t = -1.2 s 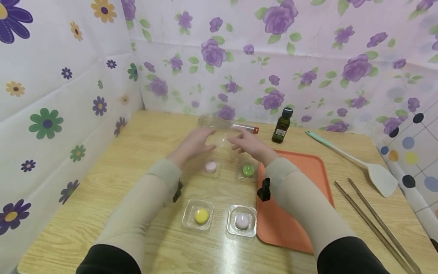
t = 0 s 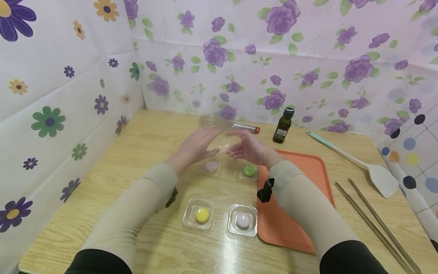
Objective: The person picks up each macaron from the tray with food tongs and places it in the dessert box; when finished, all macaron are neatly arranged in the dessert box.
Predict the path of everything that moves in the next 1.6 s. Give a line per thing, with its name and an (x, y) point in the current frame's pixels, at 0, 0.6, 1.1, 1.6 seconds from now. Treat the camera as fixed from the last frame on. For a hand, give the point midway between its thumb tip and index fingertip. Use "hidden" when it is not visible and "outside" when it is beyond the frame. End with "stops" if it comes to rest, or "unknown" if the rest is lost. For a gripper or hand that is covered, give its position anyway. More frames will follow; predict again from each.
clear plastic dessert box lid: (222, 142) (222, 142) (220, 151) (214, 158)
left hand: (218, 140) (214, 142) (215, 149) (211, 158)
right hand: (228, 133) (224, 140) (221, 152) (216, 158)

